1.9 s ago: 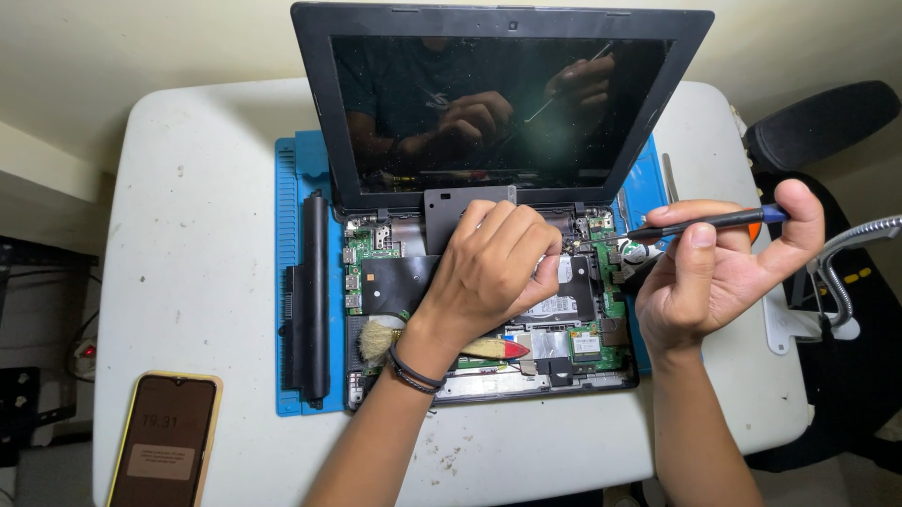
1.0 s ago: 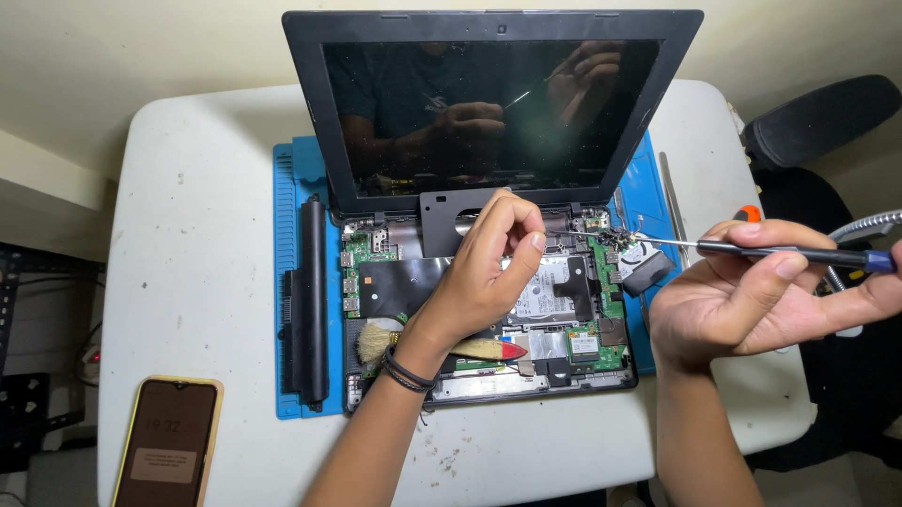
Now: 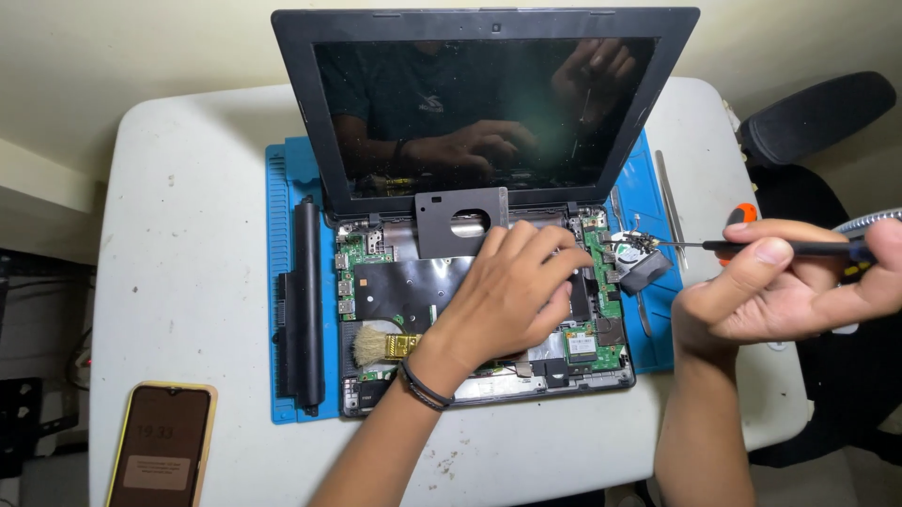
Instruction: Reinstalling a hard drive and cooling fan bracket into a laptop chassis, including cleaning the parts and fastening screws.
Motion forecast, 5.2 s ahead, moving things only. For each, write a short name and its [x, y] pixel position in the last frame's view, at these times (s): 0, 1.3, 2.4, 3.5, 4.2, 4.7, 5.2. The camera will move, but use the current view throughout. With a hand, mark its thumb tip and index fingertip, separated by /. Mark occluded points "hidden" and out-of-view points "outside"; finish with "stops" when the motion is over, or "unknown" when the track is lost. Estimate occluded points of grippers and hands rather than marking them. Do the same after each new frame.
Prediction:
black precision screwdriver with blue cap: [754, 246] [754, 260] [745, 252] [746, 237] [725, 220] stops
left hand: [561, 281]/[583, 265] [568, 272]/[563, 251] [566, 274]/[570, 236] [561, 277]/[566, 257] [568, 296]/[596, 279] stops
right hand: [785, 241]/[881, 229] [784, 252]/[881, 243] [774, 246]/[856, 230] [736, 233]/[806, 209] [705, 212]/[786, 192] [698, 204]/[782, 195] [720, 232]/[782, 188]

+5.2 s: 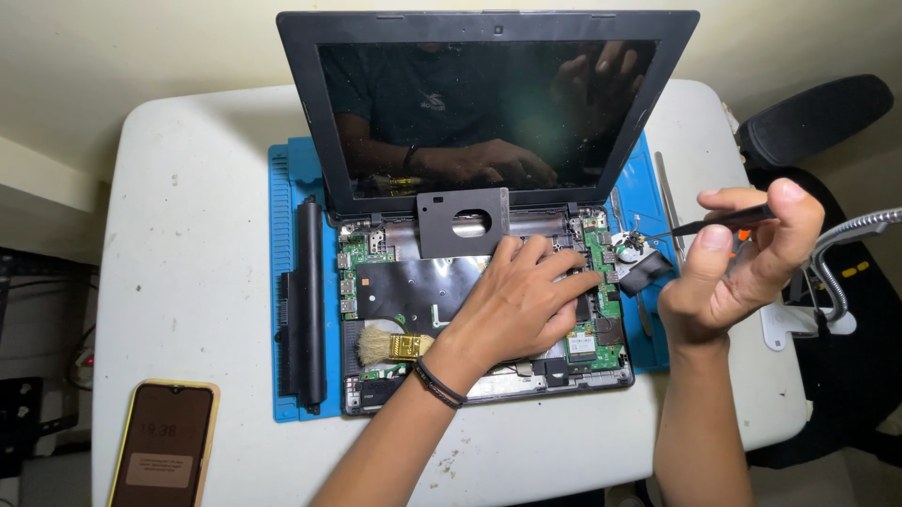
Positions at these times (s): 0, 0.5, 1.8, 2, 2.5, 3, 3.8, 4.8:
black precision screwdriver with blue cap: [719, 220] [716, 214] [722, 224] [718, 221] [711, 215] [719, 218] [746, 243] [690, 240]
left hand: [563, 292]/[597, 278] [562, 293]/[594, 278] [561, 291]/[592, 276] [562, 292]/[589, 278] [561, 293]/[589, 278] [561, 293]/[589, 278] [571, 274]/[581, 251] [577, 273]/[576, 265]
right hand: [721, 231]/[782, 187] [712, 216]/[777, 184] [700, 210]/[769, 202] [721, 231]/[779, 189] [702, 210]/[767, 180] [699, 205]/[770, 187] [738, 225]/[835, 230] [711, 223]/[796, 199]

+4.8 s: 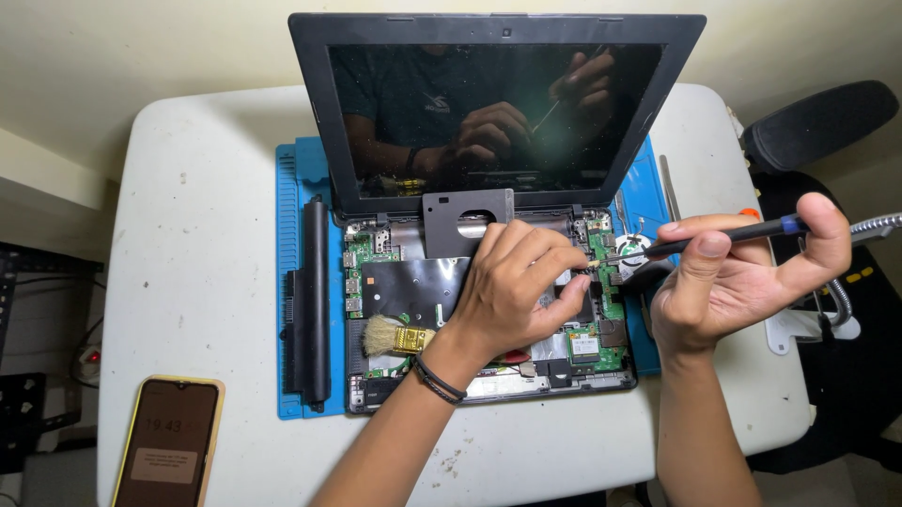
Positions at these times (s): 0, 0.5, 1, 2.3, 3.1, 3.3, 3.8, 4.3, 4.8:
black precision screwdriver with blue cap: [693, 242] [690, 246] [768, 278] [769, 278] [768, 281] [762, 287] [737, 279] [733, 274] [730, 272]
left hand: [581, 273]/[579, 266] [570, 272]/[570, 274] [567, 252]/[563, 254] [566, 254]/[569, 253] [581, 266]/[576, 254] [579, 272]/[581, 248] [572, 271]/[581, 252] stops
right hand: [715, 225]/[800, 201] [693, 230]/[771, 208] [811, 268]/outside [821, 268]/outside [822, 272]/outside [814, 276]/outside [764, 256]/[832, 250] [751, 255]/[810, 244] [733, 252]/[791, 244]

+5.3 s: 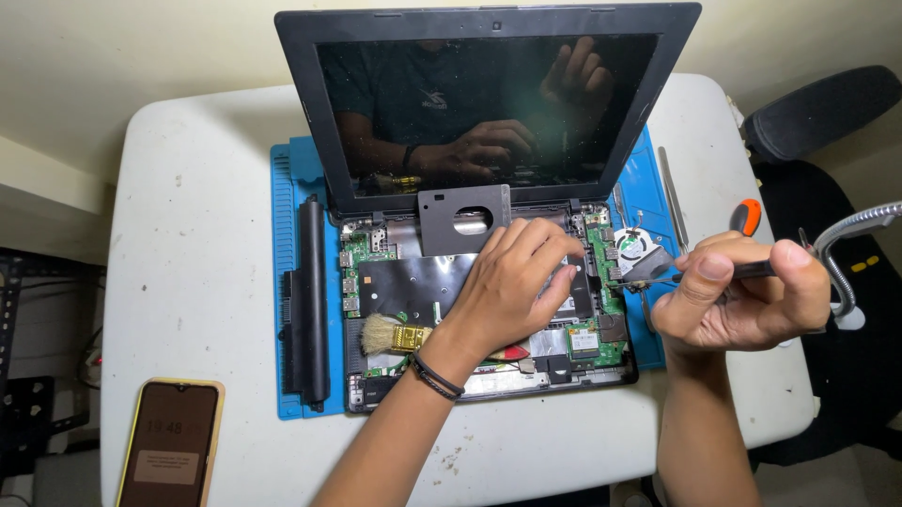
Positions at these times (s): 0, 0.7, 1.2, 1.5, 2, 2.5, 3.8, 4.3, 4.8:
black precision screwdriver with blue cap: [730, 272] [725, 273] [751, 282] [740, 278] [737, 286] [762, 285] [755, 285] [736, 273] [726, 269]
left hand: [569, 267]/[576, 255] [568, 266]/[576, 258] [577, 284]/[584, 266] [575, 282]/[580, 267] [575, 283]/[582, 265] [581, 282]/[582, 272] [576, 280]/[586, 253] [568, 275]/[583, 259] [569, 276]/[584, 260]
right hand: [725, 255]/[784, 251] [720, 257]/[773, 255] [804, 262]/[897, 277] [759, 258]/[836, 256] [780, 267]/[866, 279] [812, 270]/outside [804, 269]/[887, 278] [766, 249]/[836, 245] [753, 246]/[811, 238]

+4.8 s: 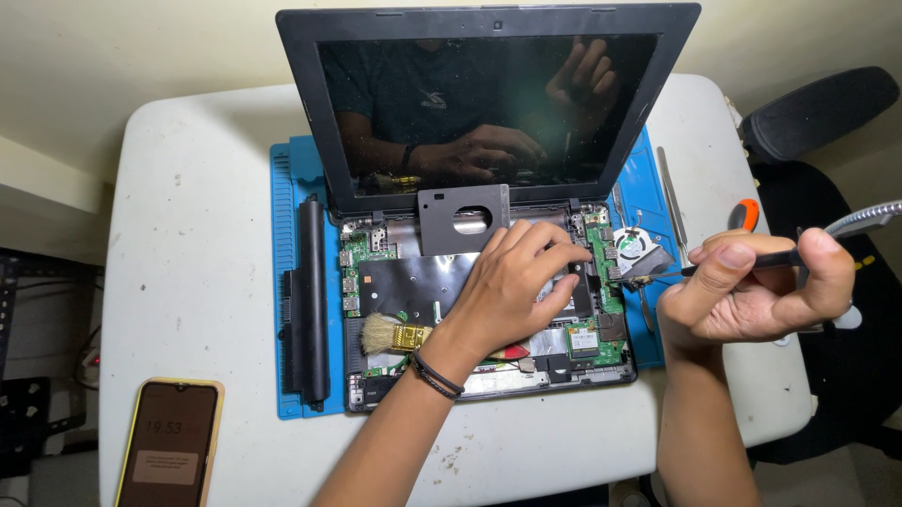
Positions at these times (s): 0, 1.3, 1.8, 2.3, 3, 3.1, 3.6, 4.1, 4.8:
black precision screwdriver with blue cap: [726, 266] [705, 231] [701, 230] [709, 235] [693, 227] [694, 227] [712, 230] [702, 228] [702, 235]
right hand: [752, 244]/[810, 235] [738, 231]/[774, 177] [703, 218]/[759, 179] [694, 216]/[759, 202] [713, 222]/[759, 171] [689, 215]/[752, 178] [688, 215]/[760, 198] [748, 226]/[764, 173] [692, 217]/[757, 194]

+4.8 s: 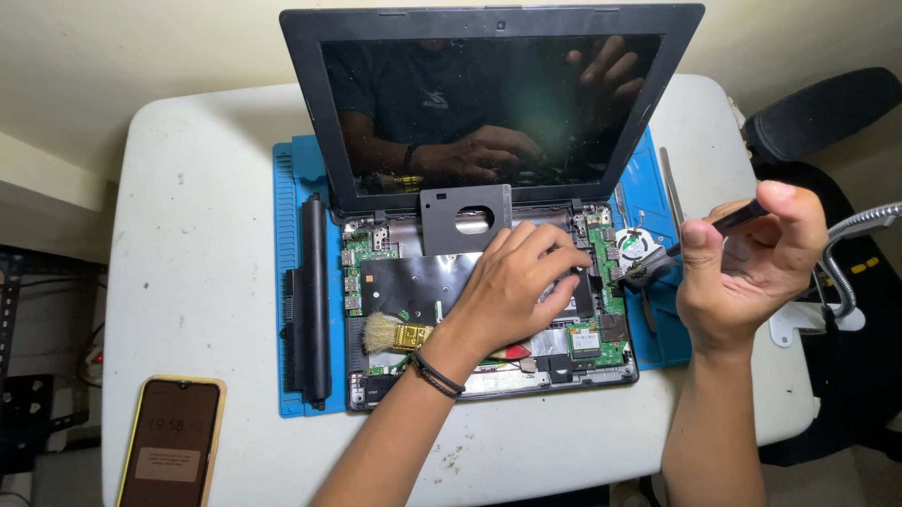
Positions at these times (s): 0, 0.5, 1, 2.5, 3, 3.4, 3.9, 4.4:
black precision screwdriver with blue cap: [705, 235] [698, 232] [727, 237] [684, 240] [683, 234] [682, 232] [680, 233] [675, 236]
left hand: [571, 278]/[584, 265] [573, 277]/[586, 264] [591, 284]/[594, 260] [580, 274]/[589, 277] [585, 275]/[591, 273] [578, 273]/[585, 275] [575, 281]/[578, 280] [565, 278]/[575, 277]
right hand: [695, 217]/[760, 195] [687, 224]/[743, 194] [758, 221]/[854, 185] [707, 225]/[775, 188] [704, 220]/[767, 181] [704, 217]/[760, 177] [707, 218]/[762, 182] [695, 224]/[749, 188]

